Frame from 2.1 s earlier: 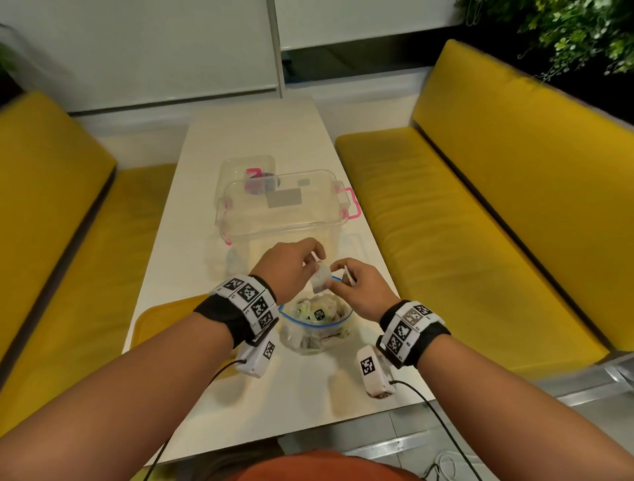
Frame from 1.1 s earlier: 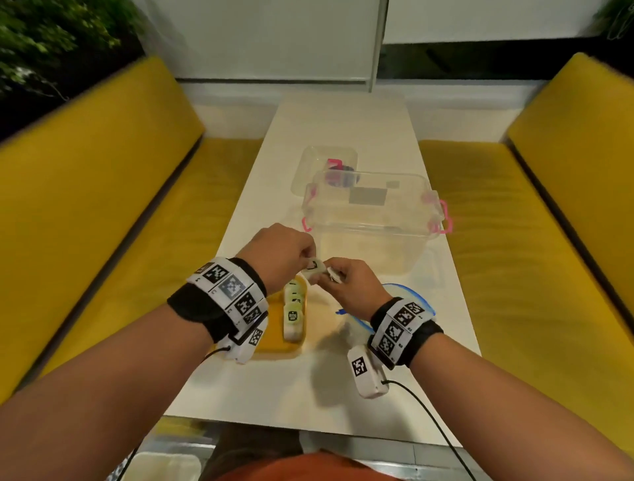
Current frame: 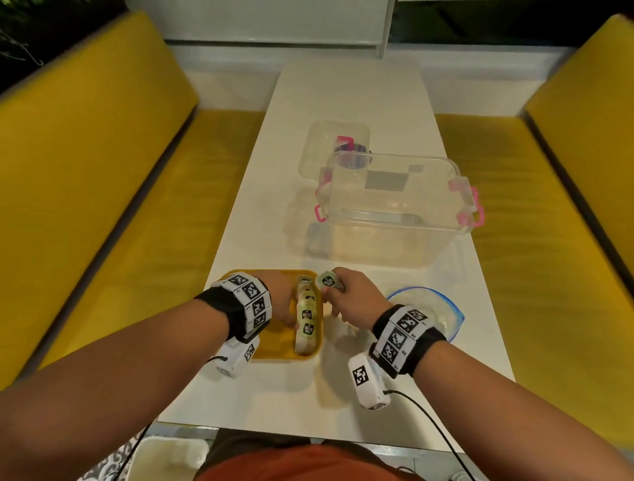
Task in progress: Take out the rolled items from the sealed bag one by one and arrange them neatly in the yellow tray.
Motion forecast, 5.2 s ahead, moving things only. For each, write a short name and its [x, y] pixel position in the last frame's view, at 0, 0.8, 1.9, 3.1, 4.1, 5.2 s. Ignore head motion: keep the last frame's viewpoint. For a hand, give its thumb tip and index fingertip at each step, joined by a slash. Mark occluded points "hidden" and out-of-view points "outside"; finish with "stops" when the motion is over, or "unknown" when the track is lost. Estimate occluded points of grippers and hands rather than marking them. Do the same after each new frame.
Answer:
clear zip bag with blue seal: [428, 315] [428, 315] [428, 315] [428, 315] [417, 351] [402, 338]
pale green rolled packet with marker: [328, 281] [323, 290] [300, 303] hidden hidden hidden
pale green rolled packet with marker: hidden hidden hidden hidden [417, 341] [450, 293]
left hand: [302, 326]/[289, 308] [323, 337]/[309, 318] [298, 295]/[293, 293] [387, 292]/[389, 293] [405, 316]/[410, 310] [441, 302]/[438, 287]
right hand: [323, 286]/[325, 290] [325, 295]/[323, 298] [320, 296]/[325, 278] [414, 275]/[404, 272] [428, 360]/[423, 319] [448, 299]/[451, 303]

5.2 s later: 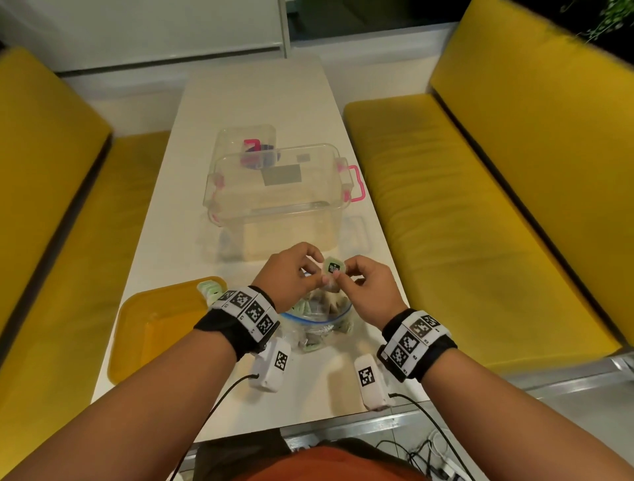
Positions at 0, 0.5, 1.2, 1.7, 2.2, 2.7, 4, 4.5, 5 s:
pale green rolled packet with marker: [334, 267] [358, 278] [338, 282] [324, 271] [314, 244] [279, 254] [250, 261] [230, 271] [246, 277]
pale green rolled packet with marker: hidden hidden [309, 296] [292, 277] [276, 270] [257, 254] [190, 268] [172, 280] [198, 346]
pale green rolled packet with marker: hidden hidden hidden hidden hidden hidden [244, 255] [225, 268] [233, 278]
left hand: [326, 278]/[321, 264] [319, 297]/[322, 291] [312, 276]/[315, 276] [294, 254]/[297, 254] [276, 255]/[278, 238] [265, 246]/[270, 227] [206, 256]/[200, 255] [181, 270]/[184, 268] [202, 342]/[208, 334]
right hand: [334, 273]/[338, 276] [355, 281]/[355, 281] [320, 286]/[317, 282] [300, 270]/[303, 275] [306, 256]/[300, 237] [266, 271]/[255, 267] [221, 285]/[230, 268] [209, 280]/[206, 282] [228, 285]/[232, 287]

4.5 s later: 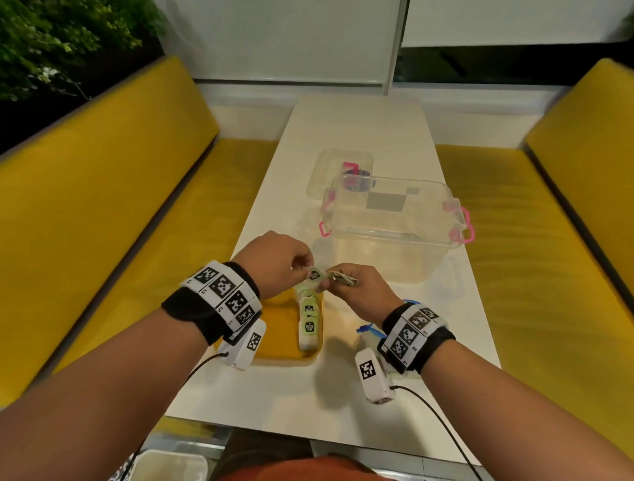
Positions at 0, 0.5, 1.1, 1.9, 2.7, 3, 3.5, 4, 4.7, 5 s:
pale green rolled packet with marker: [345, 280] [352, 288] [356, 289] [345, 288] [333, 300] [332, 300] [334, 294] [336, 289] [316, 270] [286, 283]
pale green rolled packet with marker: [314, 276] [301, 341] [308, 335] [308, 335] hidden hidden hidden hidden hidden hidden
pale green rolled packet with marker: [337, 276] [336, 286] [336, 282] [304, 311] [302, 340] stops
left hand: [311, 269]/[311, 267] [296, 338]/[300, 332] [327, 300]/[321, 284] [298, 304]/[303, 300] [296, 357]/[292, 343] [306, 355]/[288, 345] [310, 344]/[298, 331] [297, 307]/[289, 294] [312, 264]/[310, 262] [282, 273]/[279, 273]
right hand: [324, 283]/[321, 284] [334, 292]/[336, 295] [328, 287]/[330, 292] [328, 293]/[326, 287] [323, 311]/[324, 302] [323, 311]/[324, 301] [325, 307]/[328, 295] [326, 301]/[332, 286] [311, 278]/[315, 281] [311, 301]/[324, 280]

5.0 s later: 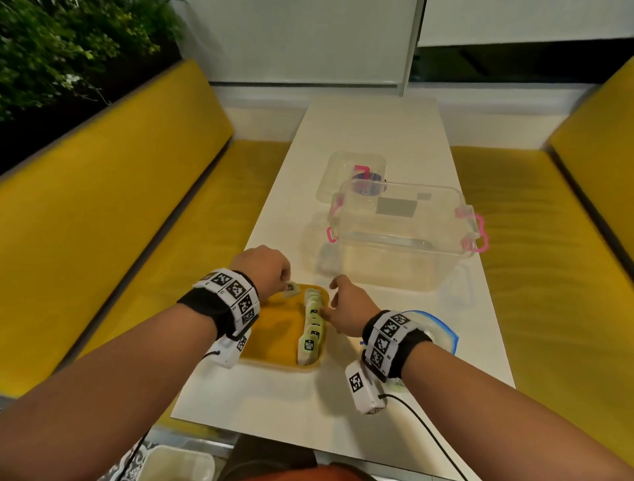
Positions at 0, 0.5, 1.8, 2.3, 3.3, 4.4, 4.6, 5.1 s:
clear zip bag with blue seal: [432, 333] [432, 333] [397, 367] [388, 363] stops
pale green rolled packet with marker: [291, 290] [299, 300] [302, 300] [302, 300] [302, 300] [302, 300] hidden hidden
pale green rolled packet with marker: hidden hidden [412, 346] [418, 347] [441, 337] [364, 312] [352, 304] [332, 305]
pale green rolled packet with marker: hidden hidden hidden hidden [409, 345] [310, 294] [292, 307] [297, 304]
left hand: [287, 279]/[284, 279] [292, 290]/[286, 287] [392, 351]/[403, 342] [419, 345]/[419, 337] [408, 334]/[404, 335] [304, 278]/[306, 280] [283, 296]/[287, 299] [291, 292]/[294, 295]
right hand: [316, 308]/[330, 287] [323, 311]/[327, 293] [422, 377]/[426, 365] [411, 362]/[419, 353] [431, 345]/[420, 336] [363, 311]/[370, 322] [349, 308]/[351, 313] [329, 309]/[333, 312]

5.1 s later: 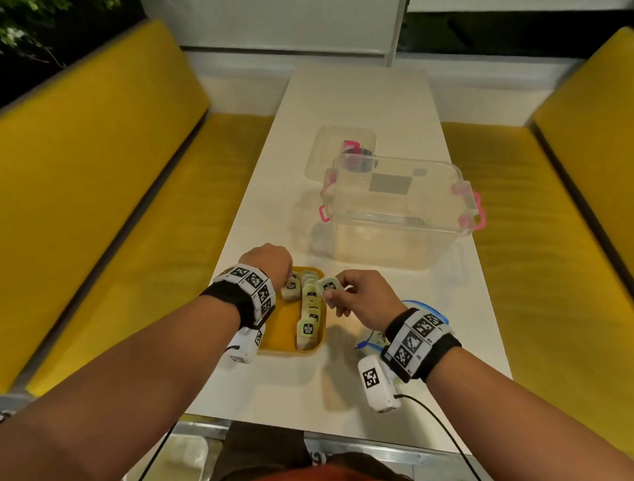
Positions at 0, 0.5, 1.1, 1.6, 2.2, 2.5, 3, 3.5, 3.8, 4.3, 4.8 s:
clear zip bag with blue seal: [386, 337] [386, 337] [386, 337] [386, 337] [386, 337] [386, 337] [402, 354] [398, 350] [386, 343] stops
pale green rolled packet with marker: [329, 288] [320, 275] [297, 271] [289, 294] stops
pale green rolled packet with marker: hidden hidden hidden hidden hidden hidden hidden [418, 331] [433, 319] [442, 315] [443, 307]
left hand: [283, 275]/[286, 278] [305, 252]/[301, 258] [294, 262]/[295, 260] [282, 280]/[285, 284] [296, 277]/[291, 273] [376, 283]/[373, 275] [402, 343]/[406, 339] [411, 336]/[409, 330] [442, 319]/[433, 317] [395, 336]/[403, 332] [392, 333]/[396, 345]
right hand: [326, 292]/[329, 295] [319, 280]/[318, 281] [306, 281]/[310, 263] [322, 291]/[321, 279] [334, 276]/[330, 266] [397, 282]/[384, 273] [430, 358]/[434, 333] [431, 354]/[424, 319] [425, 323]/[420, 311] [437, 322]/[451, 329] [444, 318]/[428, 314]

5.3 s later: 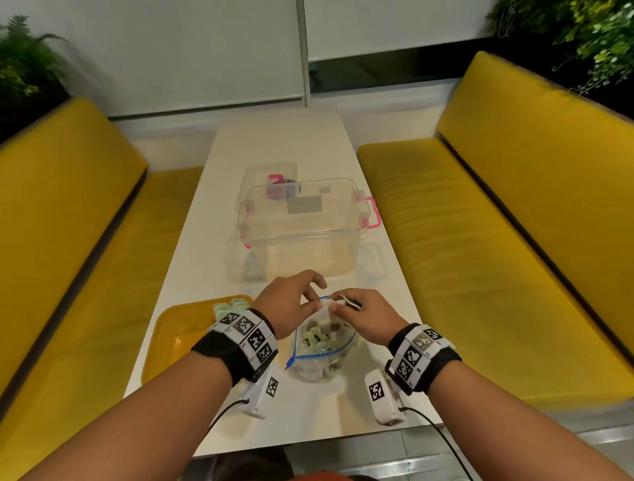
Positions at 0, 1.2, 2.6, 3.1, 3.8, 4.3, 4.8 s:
pale green rolled packet with marker: [351, 301] [311, 287] [259, 300] [242, 294] [223, 322] stops
pale green rolled packet with marker: [323, 309] [281, 286] [223, 322] [217, 320] hidden hidden hidden
pale green rolled packet with marker: hidden hidden hidden hidden [243, 288] [252, 292] [261, 295]
left hand: [320, 302]/[324, 288] [278, 274]/[280, 275] [219, 315]/[221, 318] [236, 287]/[236, 284] [226, 293]/[223, 292] [218, 272]/[215, 274] [230, 275]/[229, 276]
right hand: [333, 305]/[329, 302] [288, 293]/[286, 292] [259, 297]/[262, 300] [240, 301]/[245, 301] [266, 287]/[264, 283] [261, 295]/[263, 290] [269, 301]/[276, 300]

